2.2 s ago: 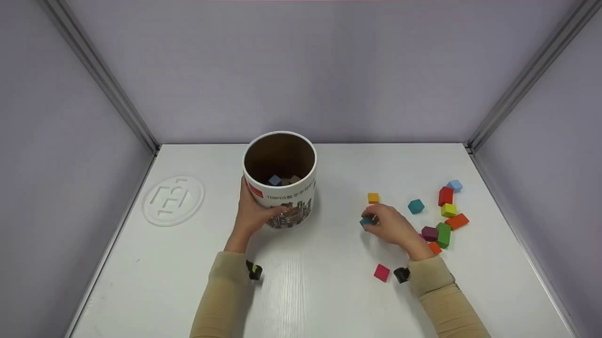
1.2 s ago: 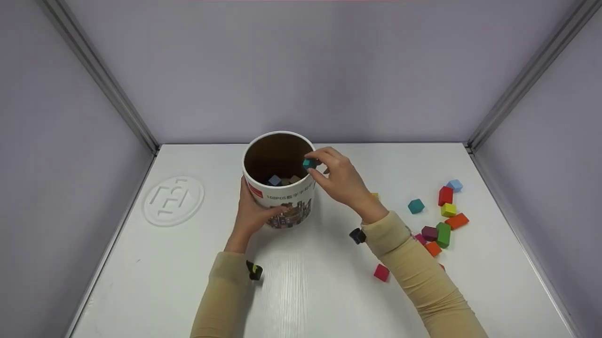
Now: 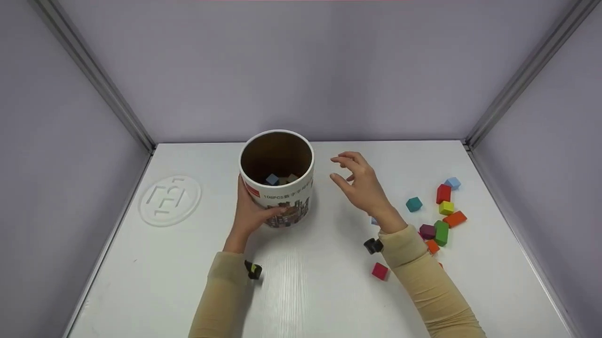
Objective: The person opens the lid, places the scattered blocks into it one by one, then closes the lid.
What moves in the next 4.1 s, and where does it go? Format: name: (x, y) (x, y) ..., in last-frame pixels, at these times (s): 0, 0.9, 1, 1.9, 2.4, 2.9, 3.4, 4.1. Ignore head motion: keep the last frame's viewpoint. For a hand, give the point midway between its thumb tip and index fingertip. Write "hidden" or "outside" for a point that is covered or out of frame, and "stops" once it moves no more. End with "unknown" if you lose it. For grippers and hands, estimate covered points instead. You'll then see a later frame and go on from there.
light blue rectangular block: (375, 222) (375, 222) (375, 222) (379, 220) (374, 208) (360, 185) (338, 159) (309, 155)

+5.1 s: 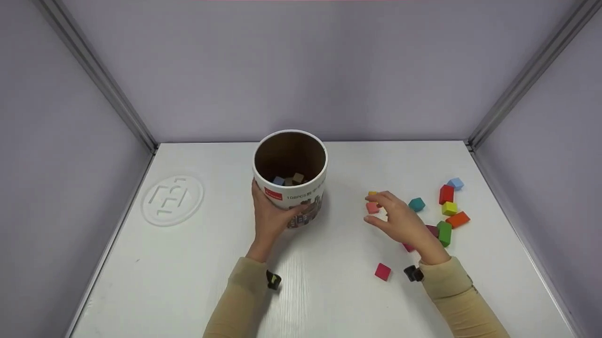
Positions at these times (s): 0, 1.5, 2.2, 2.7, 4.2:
crimson cube: (383, 271) (381, 267) (377, 252) (368, 219) hidden

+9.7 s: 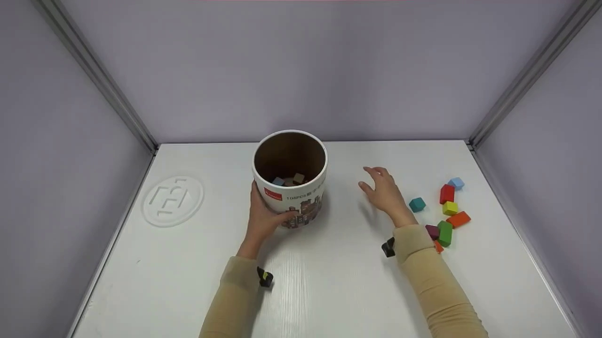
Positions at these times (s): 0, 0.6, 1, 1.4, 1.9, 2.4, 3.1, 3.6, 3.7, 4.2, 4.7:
yellow-orange cube: hidden (374, 196) (371, 198) (371, 199) (372, 203) (372, 203) (359, 176) (342, 160) (336, 159) (318, 161) hidden

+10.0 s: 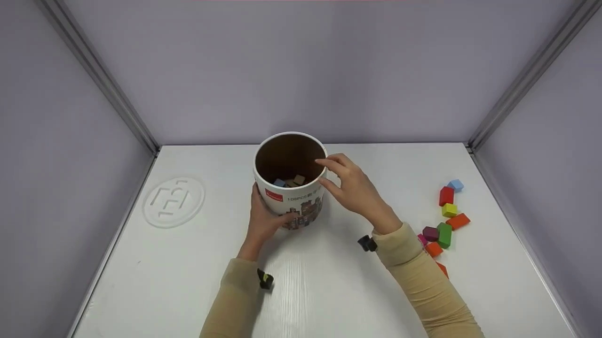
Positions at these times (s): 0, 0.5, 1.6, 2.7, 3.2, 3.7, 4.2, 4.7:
magenta rectangular block: (421, 240) (421, 240) (421, 240) (404, 248) (400, 240) (391, 213) (363, 178) (324, 159)

